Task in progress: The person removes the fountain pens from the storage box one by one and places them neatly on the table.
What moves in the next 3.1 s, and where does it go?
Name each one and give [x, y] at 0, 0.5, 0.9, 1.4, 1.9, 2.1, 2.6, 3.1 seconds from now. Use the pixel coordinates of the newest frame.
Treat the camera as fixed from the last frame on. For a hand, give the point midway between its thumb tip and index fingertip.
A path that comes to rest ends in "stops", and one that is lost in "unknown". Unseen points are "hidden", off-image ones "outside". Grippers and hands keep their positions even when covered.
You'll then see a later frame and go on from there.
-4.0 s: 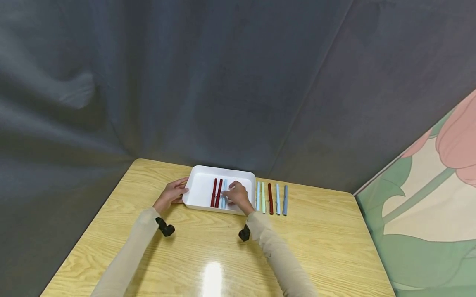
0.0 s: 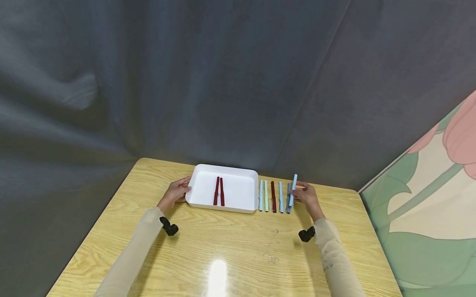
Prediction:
light blue fountain pen: [293, 191] [296, 199] [296, 199] [297, 200] [295, 199] [296, 206] stops
right hand: [298, 188] [302, 196] [301, 198] [303, 198] [304, 196] [303, 192] [296, 186] [283, 183]

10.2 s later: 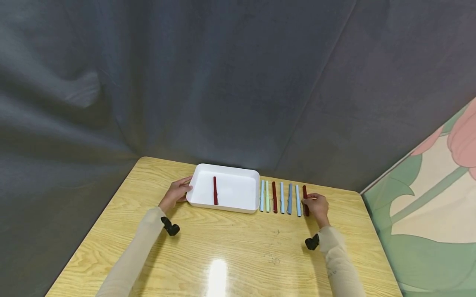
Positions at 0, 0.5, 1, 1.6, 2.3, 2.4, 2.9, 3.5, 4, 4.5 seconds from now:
right hand: [311, 200] [312, 199] [313, 200] [314, 196] [299, 191] [296, 190] [284, 184] [270, 180] [255, 179] [241, 185]

